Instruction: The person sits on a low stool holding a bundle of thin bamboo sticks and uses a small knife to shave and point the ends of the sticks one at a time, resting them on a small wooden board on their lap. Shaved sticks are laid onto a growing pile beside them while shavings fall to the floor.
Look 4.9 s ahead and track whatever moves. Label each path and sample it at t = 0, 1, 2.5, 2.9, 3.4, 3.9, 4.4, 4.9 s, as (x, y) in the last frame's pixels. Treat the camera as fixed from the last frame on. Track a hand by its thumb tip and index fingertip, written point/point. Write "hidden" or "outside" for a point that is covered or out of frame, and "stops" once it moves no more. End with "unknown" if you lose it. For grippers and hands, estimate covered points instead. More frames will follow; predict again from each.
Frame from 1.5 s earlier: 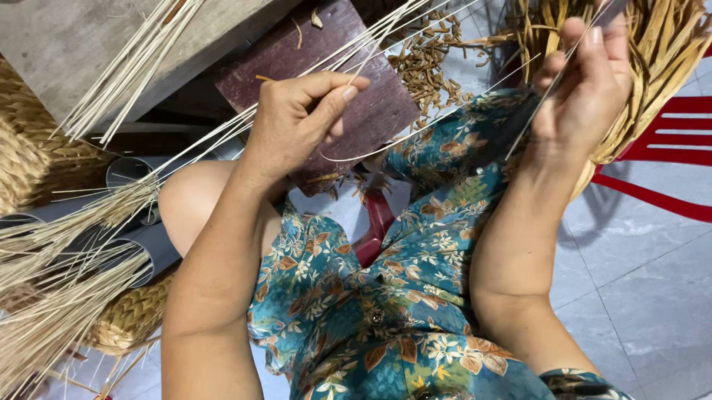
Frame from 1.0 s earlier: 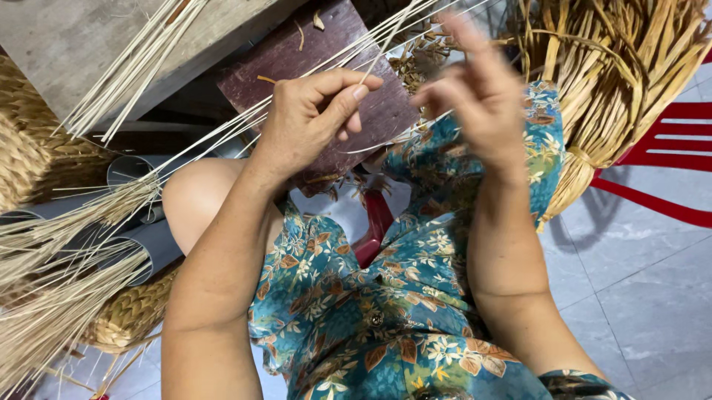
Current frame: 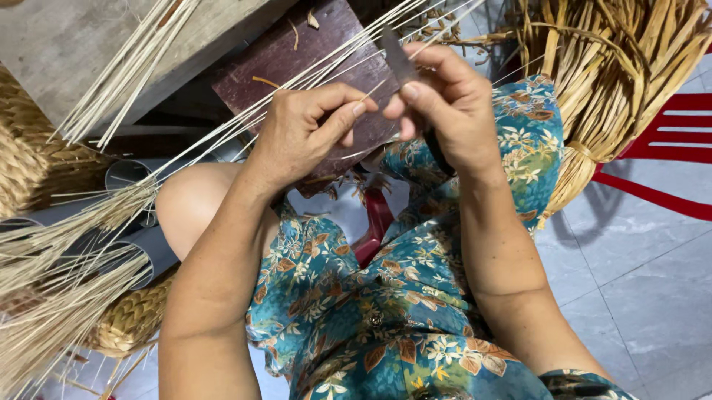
small knife with black handle: (414, 98) (400, 103) (439, 70) (518, 65) (458, 81) (494, 62) (367, 124) (387, 101)
thin bamboo stick: (428, 42) (418, 27) (434, 52) (468, 54) (400, 31) (434, 29) (269, 35) (294, 61)
left hand: (361, 106)/(370, 105) (358, 79)/(350, 70) (368, 110)/(364, 115) (360, 122)/(356, 126) (353, 91)/(354, 94) (351, 89)/(353, 95) (271, 37)/(274, 26) (297, 64)/(299, 55)
right hand: (410, 87)/(405, 55) (390, 100)/(385, 44) (438, 60)/(437, 33) (541, 20)/(541, 4) (461, 62)/(478, 5) (506, 13)/outside (364, 123)/(352, 78) (384, 82)/(384, 35)

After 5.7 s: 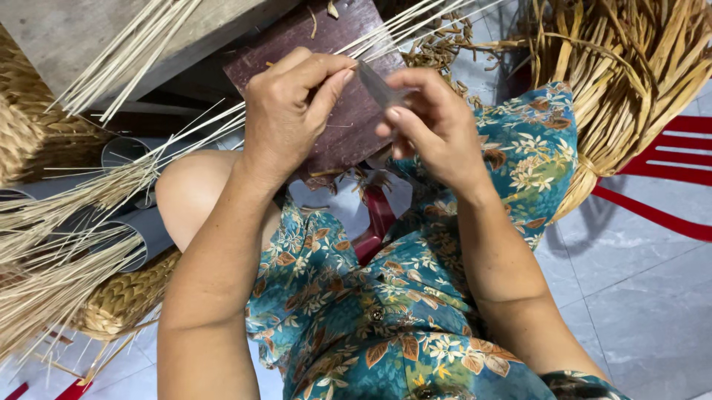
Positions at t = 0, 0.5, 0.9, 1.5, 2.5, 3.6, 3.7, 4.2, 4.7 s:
small knife with black handle: (395, 109) (450, 82) (594, 94) (423, 119) (390, 121) (411, 124) (407, 108) (403, 108) (423, 95)
thin bamboo stick: (384, 53) (420, 41) (409, 42) (382, 31) (357, 21) (298, 55) (297, 59) (328, 72) (341, 104)
left hand: (348, 74)/(350, 63) (353, 81)/(353, 70) (346, 80)/(353, 72) (361, 66)/(368, 49) (385, 60)/(382, 51) (331, 55)/(337, 45) (332, 56)/(336, 46) (354, 74)/(358, 59) (375, 104)/(378, 92)
right hand: (392, 108)/(391, 72) (446, 66)/(467, 13) (681, 27)/outside (425, 99)/(415, 42) (391, 111)/(397, 42) (399, 104)/(429, 92) (401, 101)/(426, 82) (402, 97)/(416, 36) (426, 86)/(437, 35)

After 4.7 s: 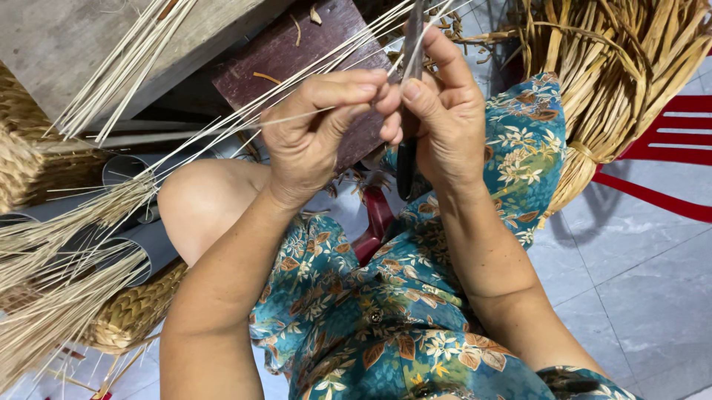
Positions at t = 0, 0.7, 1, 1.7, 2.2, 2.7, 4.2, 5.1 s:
small knife with black handle: (411, 94) (465, 80) (474, 78) (532, 83) (494, 76) (430, 94) (523, 91) (509, 77)
thin bamboo stick: (328, 109) (330, 98) (331, 92) (354, 47) (409, 69) (362, 18) (364, 56) (437, 60)
left hand: (360, 107)/(363, 95) (332, 105)/(333, 94) (324, 100)/(324, 88) (262, 70)/(283, 72) (358, 92)/(368, 75) (328, 66)/(336, 56) (340, 63)/(344, 51) (355, 99)/(361, 83)
right hand: (412, 85)/(421, 33) (477, 52)/(491, 10) (492, 47)/(505, 12) (591, 33)/(605, 17) (518, 43)/(528, 5) (425, 79)/(430, 33) (567, 53)/(548, 59) (525, 43)/(538, 17)

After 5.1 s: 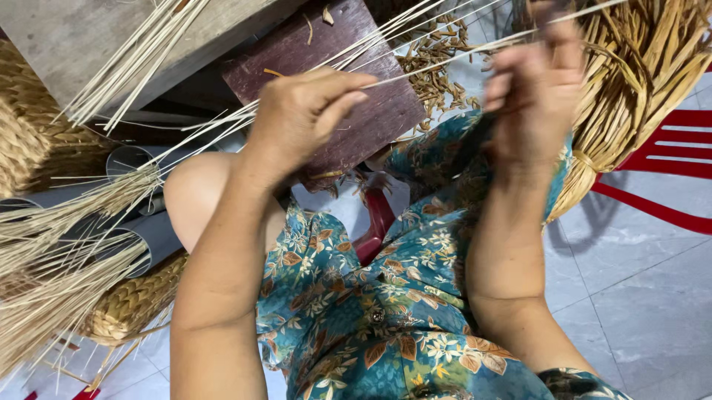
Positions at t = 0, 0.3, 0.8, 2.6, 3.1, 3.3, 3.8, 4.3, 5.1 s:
small knife with black handle: (514, 83) (599, 93) (605, 92) (514, 76) (483, 74) (472, 79) (419, 99) (399, 101) (416, 105)
thin bamboo stick: (445, 63) (456, 13) (360, 54) hidden hidden hidden hidden hidden hidden
thin bamboo stick: hidden hidden hidden hidden hidden hidden (134, 98) (436, 55) (480, 54)
left hand: (363, 98)/(370, 83) (266, 60)/(272, 53) (288, 83)/(287, 84) unknown
right hand: (531, 50)/(544, 26) (693, 52)/(695, 38) (710, 55)/(706, 35) (539, 41)/(534, 22) (502, 37)/(495, 16) (483, 40)/(477, 27) (418, 85)/(422, 39) (399, 84)/(397, 57) (414, 94)/(415, 60)

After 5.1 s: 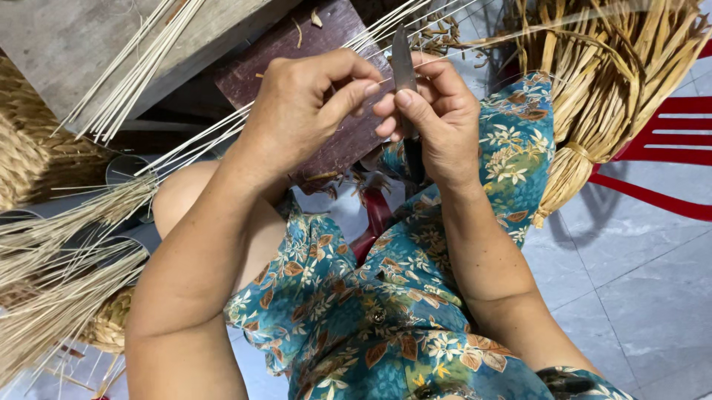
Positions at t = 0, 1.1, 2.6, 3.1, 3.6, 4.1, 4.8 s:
small knife with black handle: (407, 102) (406, 108) (394, 116) (426, 100) (482, 115) (454, 96) (509, 82)
thin bamboo stick: (467, 49) (439, 31) (401, 23) (438, 37) (439, 31) (429, 24) (464, 46)
left hand: (371, 84)/(374, 73) (381, 77)/(384, 82) (369, 59)/(389, 61) (368, 73)/(375, 79) (348, 72)/(356, 78) (340, 64)/(346, 70) (336, 85)/(338, 91)
right hand: (404, 92)/(404, 58) (408, 104)/(404, 51) (403, 107)/(412, 45) (426, 88)/(441, 30) (513, 63)/(558, 13) (470, 71)/(480, 27) (527, 47)/(533, 27)

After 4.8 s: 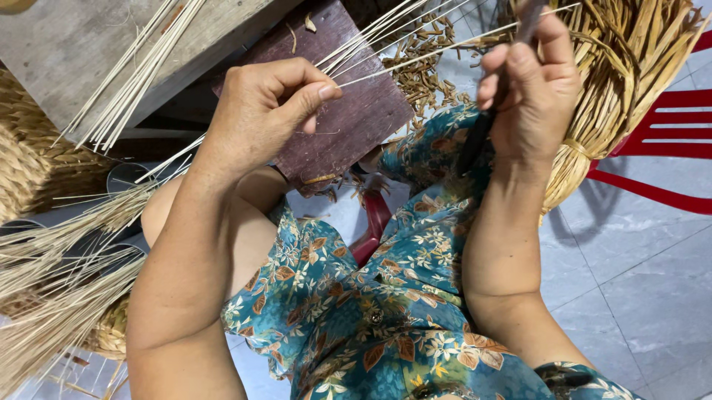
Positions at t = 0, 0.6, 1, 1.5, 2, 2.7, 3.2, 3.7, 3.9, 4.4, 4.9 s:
small knife with black handle: (503, 80) (433, 93) (455, 92) (470, 78) (475, 78) (394, 112) (404, 108) (397, 109) (446, 87) (415, 98) (439, 93)
thin bamboo stick: (456, 46) (473, 30) (413, 32) (441, 36) (454, 39) (479, 43) (505, 20) (498, 28) (503, 22) (535, 2) (496, 22)
left hand: (331, 88)/(333, 94) (365, 80)/(372, 77) (337, 79)/(340, 82) (334, 86)/(338, 86) (343, 90)/(347, 89) (353, 96)/(360, 93) (359, 91)/(367, 87) (348, 92)/(352, 93) (342, 93)/(341, 94) (356, 88)/(357, 84) (346, 94)/(341, 96)
right hand: (520, 45)/(525, 25) (437, 73)/(439, 39) (451, 69)/(457, 25) (463, 50)/(469, 21) (470, 50)/(474, 22) (399, 97)/(398, 64) (411, 92)/(410, 56) (403, 94)/(400, 64) (447, 64)/(448, 40) (405, 87)/(404, 52) (438, 75)/(441, 42)

